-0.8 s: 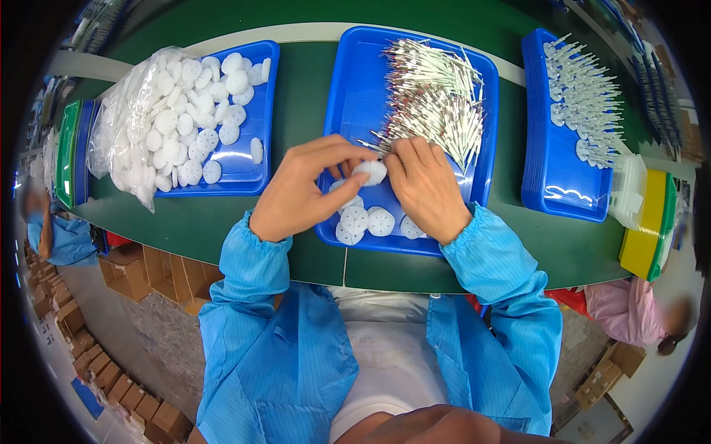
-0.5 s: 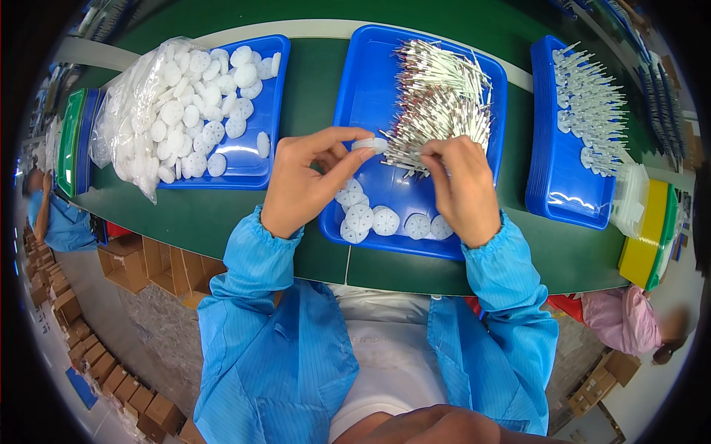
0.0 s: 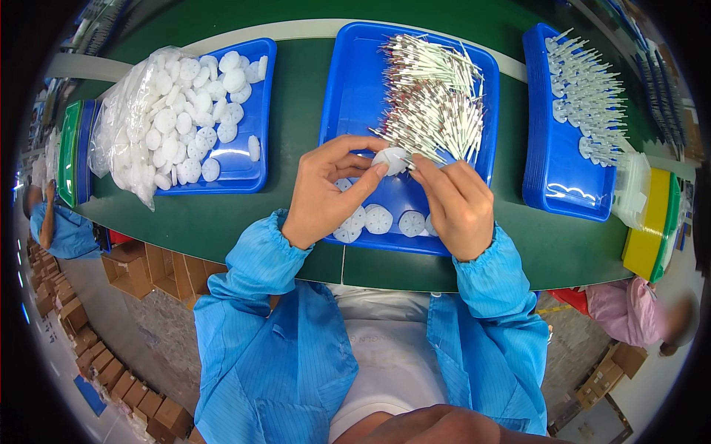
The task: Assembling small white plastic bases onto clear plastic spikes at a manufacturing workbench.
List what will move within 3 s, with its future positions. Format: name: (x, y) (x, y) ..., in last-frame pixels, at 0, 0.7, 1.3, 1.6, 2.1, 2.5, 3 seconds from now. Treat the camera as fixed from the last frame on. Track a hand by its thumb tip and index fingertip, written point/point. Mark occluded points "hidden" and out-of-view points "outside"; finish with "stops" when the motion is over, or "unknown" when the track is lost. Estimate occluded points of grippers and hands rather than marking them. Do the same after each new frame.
round white plastic base: (391, 161) (400, 163) (408, 172) (403, 175) (394, 169) (382, 159) (350, 140)
thin white plastic spike: (411, 166) (413, 173) (418, 181) (419, 185) (408, 180) (399, 181) (367, 167)
left hand: (383, 170)/(384, 142) (385, 180)/(389, 160) (388, 195)/(395, 173) (395, 202)/(396, 169) (390, 190)/(397, 156) (375, 174)/(376, 150) (350, 154)/(342, 123)
right hand: (419, 178)/(419, 157) (418, 184)/(424, 171) (420, 194)/(425, 176) (416, 198)/(421, 178) (411, 192)/(416, 174) (405, 193)/(408, 170) (397, 172)/(398, 166)

